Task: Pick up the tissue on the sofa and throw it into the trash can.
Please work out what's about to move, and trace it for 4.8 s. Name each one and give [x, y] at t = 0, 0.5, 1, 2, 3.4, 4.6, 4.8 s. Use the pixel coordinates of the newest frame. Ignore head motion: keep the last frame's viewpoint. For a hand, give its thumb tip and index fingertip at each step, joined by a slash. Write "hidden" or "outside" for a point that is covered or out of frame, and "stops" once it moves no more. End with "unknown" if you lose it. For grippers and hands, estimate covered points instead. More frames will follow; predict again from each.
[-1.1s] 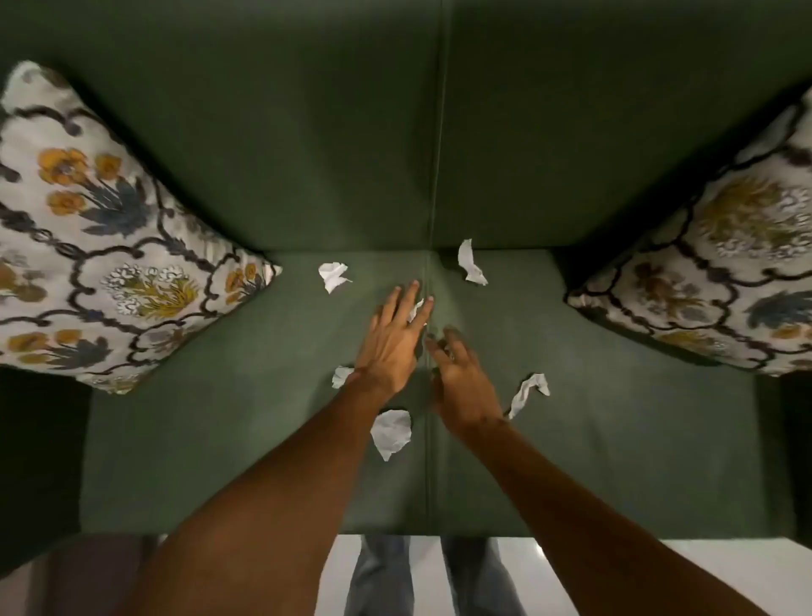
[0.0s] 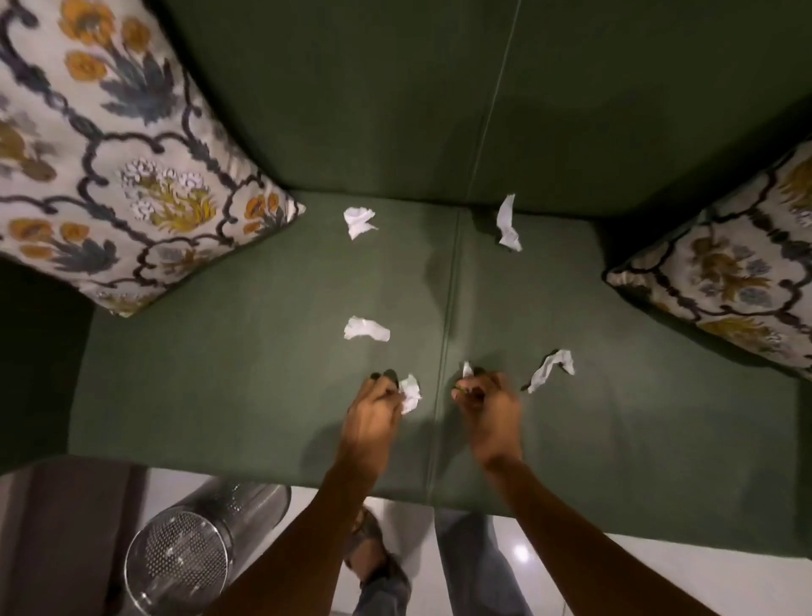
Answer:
crumpled white tissue wad: [409, 394] [241, 484] outside hidden hidden hidden hidden
small white tissue: [467, 372] [301, 456] [140, 594] hidden hidden hidden hidden
short folded white tissue: [367, 330] [367, 330] [367, 330] [367, 330] [372, 236] [184, 505] hidden
twisted white tissue strip: [551, 366] [551, 366] [551, 366] [551, 366] [484, 265] [221, 495] [170, 571]
crumpled white tissue: [359, 221] [359, 221] [359, 221] [359, 221] [359, 221] [179, 500] hidden
long white tissue strip: [507, 225] [507, 225] [507, 225] [507, 225] [507, 225] [204, 462] [156, 534]
left hand: [398, 409]/[401, 408] [240, 490]/[236, 476] outside [134, 513]/[131, 490] [363, 248]/[365, 245] [171, 517]/[174, 509] [117, 605]/[122, 596]
right hand: [459, 399]/[460, 391] [305, 489]/[303, 474] [148, 609]/[149, 597] [203, 492]/[201, 469] [493, 249]/[507, 227] [214, 479]/[220, 469] [163, 564]/[167, 543]

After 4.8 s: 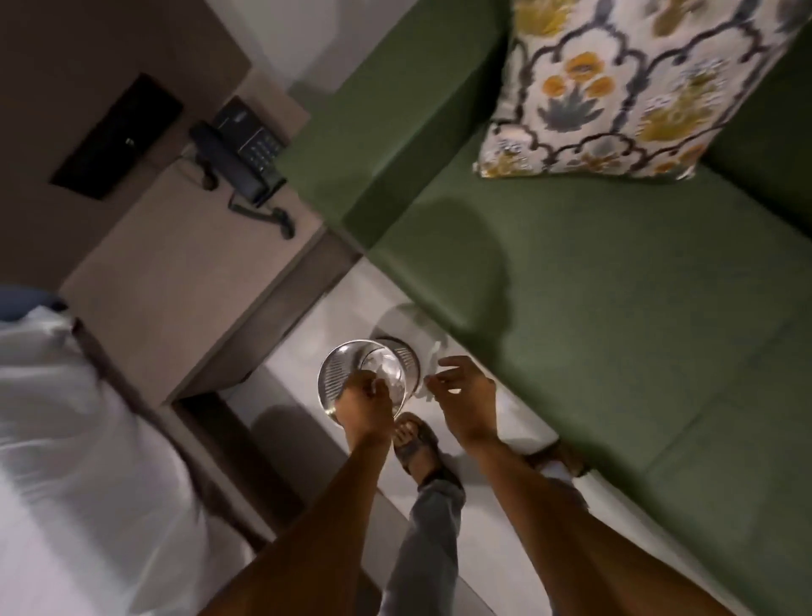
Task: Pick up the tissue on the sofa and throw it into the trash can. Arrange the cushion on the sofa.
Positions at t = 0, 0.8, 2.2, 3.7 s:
floral patterned cushion: [628, 83] [628, 83] [666, 11] outside
left hand: [378, 385]/[383, 382] [343, 391]/[322, 376] [611, 14]/[528, 61] outside
right hand: [429, 381]/[437, 369] [374, 402]/[381, 377] [734, 63]/[756, 88] outside

